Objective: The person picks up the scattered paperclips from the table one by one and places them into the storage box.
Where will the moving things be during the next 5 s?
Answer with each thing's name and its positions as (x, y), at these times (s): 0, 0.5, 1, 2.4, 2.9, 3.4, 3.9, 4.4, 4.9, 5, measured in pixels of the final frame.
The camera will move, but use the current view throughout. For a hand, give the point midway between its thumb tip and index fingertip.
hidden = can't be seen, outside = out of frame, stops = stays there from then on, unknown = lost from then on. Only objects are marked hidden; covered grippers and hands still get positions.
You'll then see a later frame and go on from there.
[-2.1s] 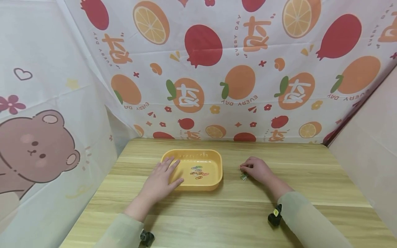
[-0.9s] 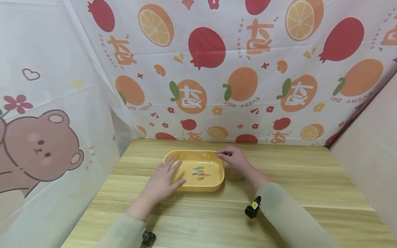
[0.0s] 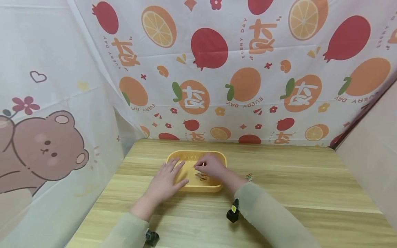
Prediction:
red paperclip: (195, 168) (193, 178) stops
right hand: (184, 169) (182, 181) (182, 181) (202, 156) (230, 166) (245, 173) (243, 177) (239, 179) stops

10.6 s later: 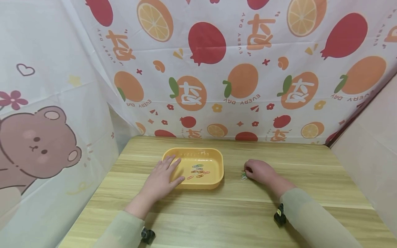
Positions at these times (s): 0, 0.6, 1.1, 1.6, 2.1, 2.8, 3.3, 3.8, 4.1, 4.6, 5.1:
orange-red paperclip: (244, 171) (245, 171) (246, 170) (244, 164) (234, 158) (203, 157) (195, 160) (192, 166) (191, 171) (188, 176) (189, 175)
right hand: (236, 173) (235, 173) (237, 172) (235, 165) (223, 160) (192, 159) (186, 162) (182, 168) (180, 173) (178, 177) (178, 173)

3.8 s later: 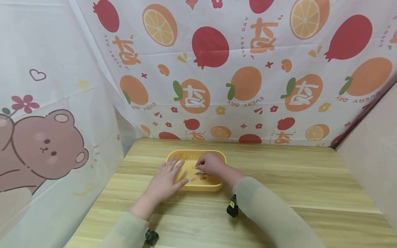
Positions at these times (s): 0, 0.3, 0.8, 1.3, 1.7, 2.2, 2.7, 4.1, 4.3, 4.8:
orange-red paperclip: (195, 167) (195, 172) (191, 177) stops
right hand: (186, 169) (184, 174) (182, 178) (182, 174) (183, 166) (194, 158) (216, 161) (239, 180) stops

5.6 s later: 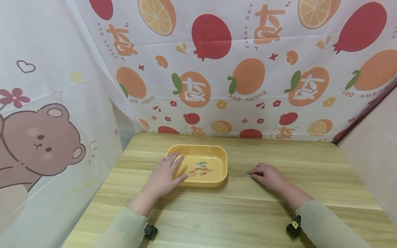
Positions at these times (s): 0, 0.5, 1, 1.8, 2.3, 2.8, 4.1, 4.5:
right hand: (240, 176) (240, 173) (239, 172) (239, 173) (241, 173) (242, 173) (240, 169) (240, 167)

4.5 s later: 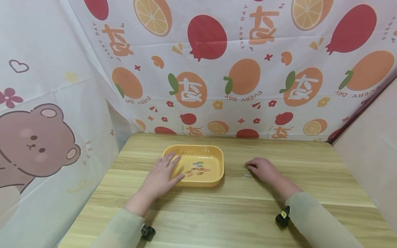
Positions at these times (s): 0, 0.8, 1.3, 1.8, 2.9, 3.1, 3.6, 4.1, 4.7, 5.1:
green paperclip: (245, 165) (244, 163) (239, 159) (223, 152) (190, 164) (190, 167) (188, 169) stops
right hand: (237, 167) (237, 164) (231, 160) (213, 154) (182, 166) (181, 169) (181, 170) (179, 166) (189, 159) (209, 161)

